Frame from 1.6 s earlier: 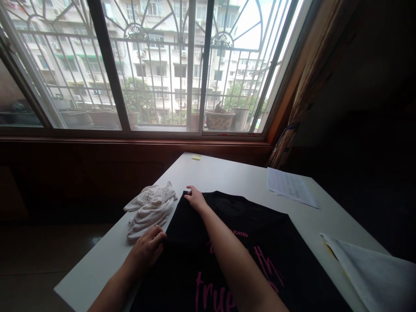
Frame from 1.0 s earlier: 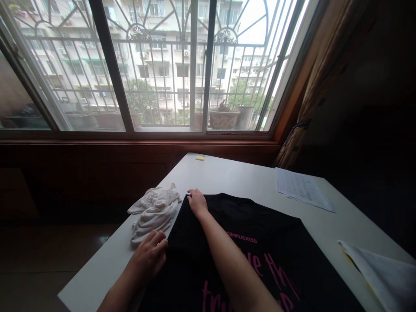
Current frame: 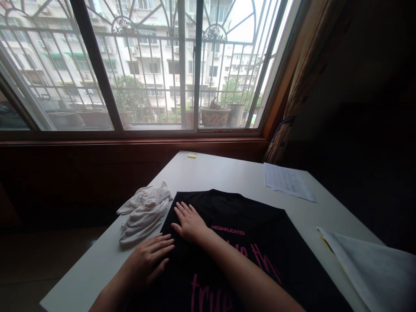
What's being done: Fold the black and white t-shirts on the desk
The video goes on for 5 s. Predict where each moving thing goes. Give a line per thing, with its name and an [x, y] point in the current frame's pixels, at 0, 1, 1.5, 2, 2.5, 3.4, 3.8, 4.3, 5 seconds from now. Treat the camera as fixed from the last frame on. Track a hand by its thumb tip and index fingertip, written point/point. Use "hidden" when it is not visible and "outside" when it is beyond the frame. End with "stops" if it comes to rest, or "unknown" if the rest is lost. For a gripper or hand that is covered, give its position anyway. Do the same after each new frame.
black t-shirt with pink lettering: [224, 282] [223, 279] [226, 282] [231, 272] stops
left hand: [165, 258]/[179, 248] [160, 257]/[172, 255] [153, 244]/[162, 239] [190, 212]/[194, 206] [206, 204]/[205, 195] [212, 198]/[210, 190] [214, 195]/[212, 188] [215, 192]/[213, 185] [215, 191]/[214, 184]
right hand: [172, 225]/[174, 208] [171, 216]/[174, 202] [177, 261]/[173, 238] [257, 211]/[252, 207] [250, 209]/[250, 202] [256, 206]/[259, 200] [256, 203]/[259, 197] [256, 199]/[259, 194] [256, 198]/[258, 193]

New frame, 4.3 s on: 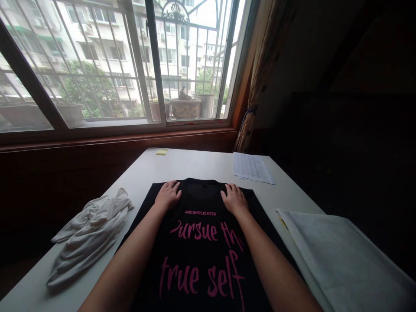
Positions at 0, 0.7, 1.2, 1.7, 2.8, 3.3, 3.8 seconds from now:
left hand: [182, 191]/[181, 183] [182, 190]/[182, 182] [182, 189]/[181, 181] [182, 188]/[181, 181] [143, 308]/[156, 275] outside/[133, 287] outside
right hand: [223, 191]/[226, 185] [223, 190]/[226, 184] [223, 190]/[226, 184] [222, 189]/[226, 183] outside/[260, 280] outside/[268, 297] outside

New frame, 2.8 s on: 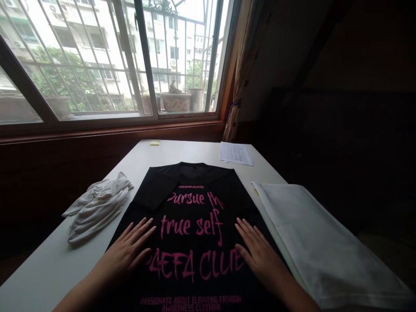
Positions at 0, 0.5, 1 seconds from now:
left hand: [150, 248]/[158, 226] [130, 257]/[141, 236] [87, 293]/[99, 265]
right hand: [238, 248]/[234, 225] [244, 258]/[239, 234] [257, 288]/[252, 258]

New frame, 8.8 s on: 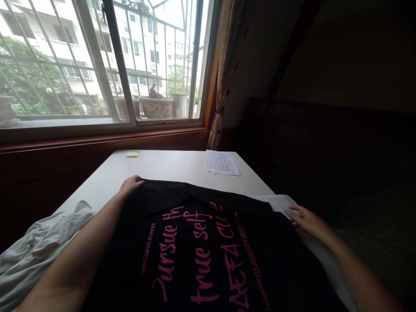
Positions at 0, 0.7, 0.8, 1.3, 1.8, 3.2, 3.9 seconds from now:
black t-shirt with pink lettering: [208, 255] [206, 251] [205, 250] [200, 241] [203, 241] [206, 261] [205, 269]
left hand: [144, 182]/[142, 182] [143, 179]/[142, 179] [143, 178]/[141, 179] [139, 177]/[138, 177] [161, 199]/[162, 189] outside outside
right hand: [284, 211]/[286, 211] [265, 185]/[266, 184] [263, 179]/[265, 177] [251, 174]/[251, 172] [221, 188]/[220, 182] outside outside

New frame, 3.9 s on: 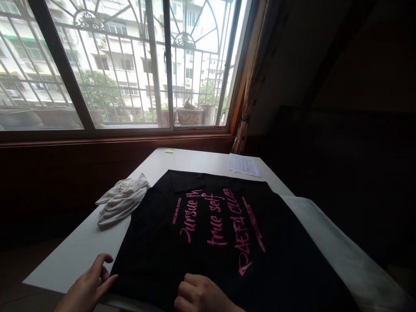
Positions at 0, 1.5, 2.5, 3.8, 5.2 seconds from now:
left hand: [117, 272]/[112, 264] [170, 250]/[173, 229] [199, 273]/[210, 251] [207, 272]/[215, 251] unknown
right hand: [176, 300]/[185, 308] [339, 288]/[348, 287] outside [223, 198]/[226, 191] [226, 198]/[224, 192]

